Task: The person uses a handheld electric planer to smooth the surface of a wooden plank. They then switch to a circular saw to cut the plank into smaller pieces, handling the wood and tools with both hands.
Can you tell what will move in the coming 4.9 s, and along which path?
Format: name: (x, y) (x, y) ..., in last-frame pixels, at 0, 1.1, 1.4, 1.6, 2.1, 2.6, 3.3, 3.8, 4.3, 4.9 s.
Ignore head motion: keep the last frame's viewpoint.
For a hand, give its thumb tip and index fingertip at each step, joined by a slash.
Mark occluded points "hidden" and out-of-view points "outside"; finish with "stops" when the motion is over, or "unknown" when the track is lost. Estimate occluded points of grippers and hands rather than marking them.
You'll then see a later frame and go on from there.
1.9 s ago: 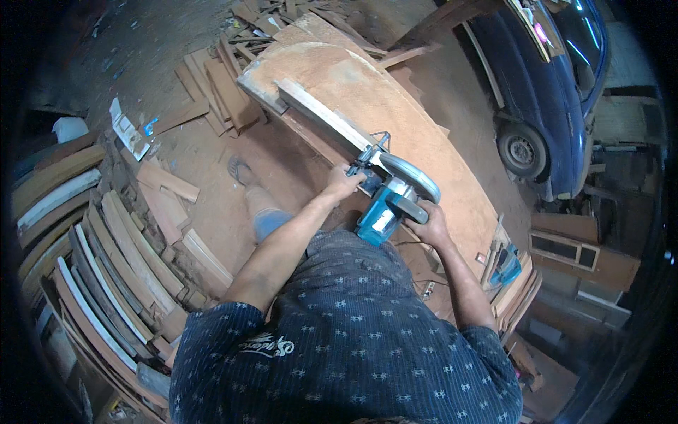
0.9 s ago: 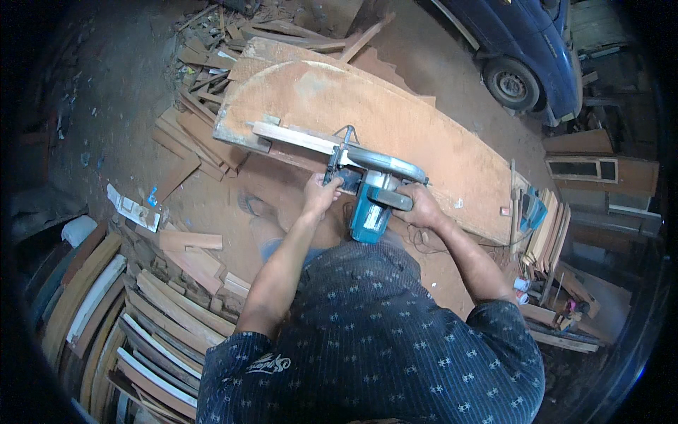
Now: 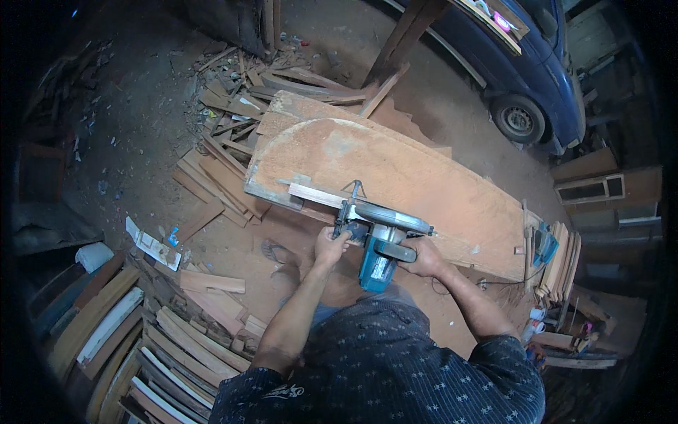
teal and silver circular saw: (383, 236) (386, 237) (396, 237) (403, 240) (396, 239) (399, 237) (403, 238) (476, 249) (568, 276) (578, 263)
long grooved wooden plank: (331, 200) (331, 200) (331, 200) (331, 200) (331, 200) (331, 200) (331, 200) (331, 200) (426, 227) (440, 228)
left hand: (350, 232)/(342, 232) (346, 229)/(337, 229) (344, 229)/(338, 228) (344, 229)/(338, 229) (343, 230)/(337, 229) (340, 227)/(333, 227) (330, 222)/(323, 223) (361, 228)/(354, 227) (482, 249)/(485, 235) (485, 246)/(487, 236)
right hand: (400, 262)/(403, 255) (400, 263)/(401, 252) (400, 264)/(404, 254) (400, 265)/(404, 257) (399, 264)/(401, 252) (397, 263)/(399, 250) (390, 264)/(397, 251) (437, 279)/(436, 259) (547, 291)/(548, 287) (564, 269)/(558, 266)

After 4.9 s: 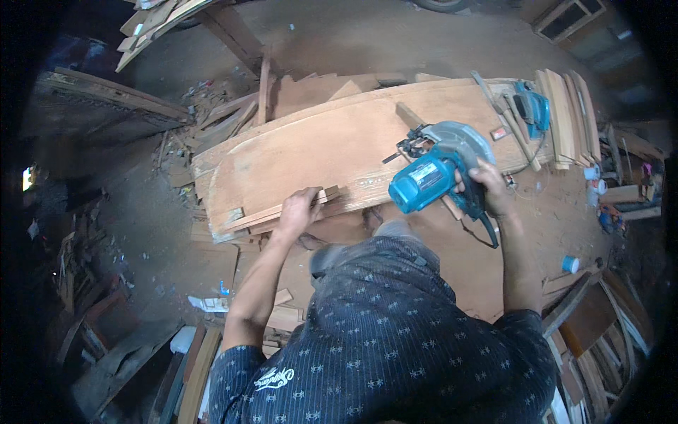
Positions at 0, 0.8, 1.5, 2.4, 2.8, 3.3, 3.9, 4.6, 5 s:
teal and silver circular saw: (443, 167) (464, 131) (454, 126) (454, 126) (454, 126) (454, 126) (454, 126) (454, 126) (465, 123)
long grooved wooden plank: (278, 211) (309, 199) (297, 210) (282, 208) (273, 209) (267, 206) (261, 203) stops
left hand: (319, 205)/(317, 192) (273, 238)/(257, 221) (225, 251)/(214, 237) (231, 279)/(238, 282) (255, 306)/(261, 308) (308, 317)/(315, 317) (323, 317)/(327, 284) (333, 298)/(325, 297) (320, 282)/(312, 279)
right hand: (468, 168)/(458, 166) (447, 151)/(447, 153) (342, 197)/(325, 183) (304, 200)/(298, 192) (315, 194)/(309, 185) (309, 193)/(301, 185) (360, 229)/(356, 231) (408, 167)/(409, 158) (452, 165)/(459, 156)

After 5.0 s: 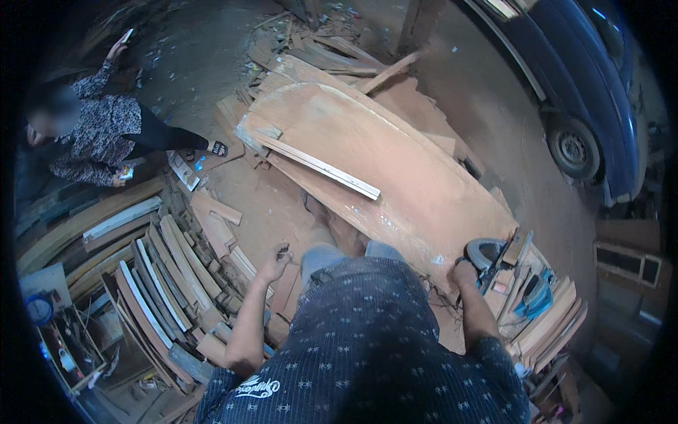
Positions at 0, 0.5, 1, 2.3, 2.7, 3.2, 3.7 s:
teal and silver circular saw: (488, 260) (501, 258) (445, 263) (401, 230) (396, 222) stops
left hand: (292, 255)/(286, 245) (308, 227)/(306, 220) (406, 228)/(405, 236) (371, 216)/(368, 216) (369, 213)/(367, 214) stops
right hand: (451, 271)/(460, 269) (488, 266)/(498, 258) (438, 302)/(448, 281) (401, 257)/(409, 244) (399, 250)/(405, 238) stops

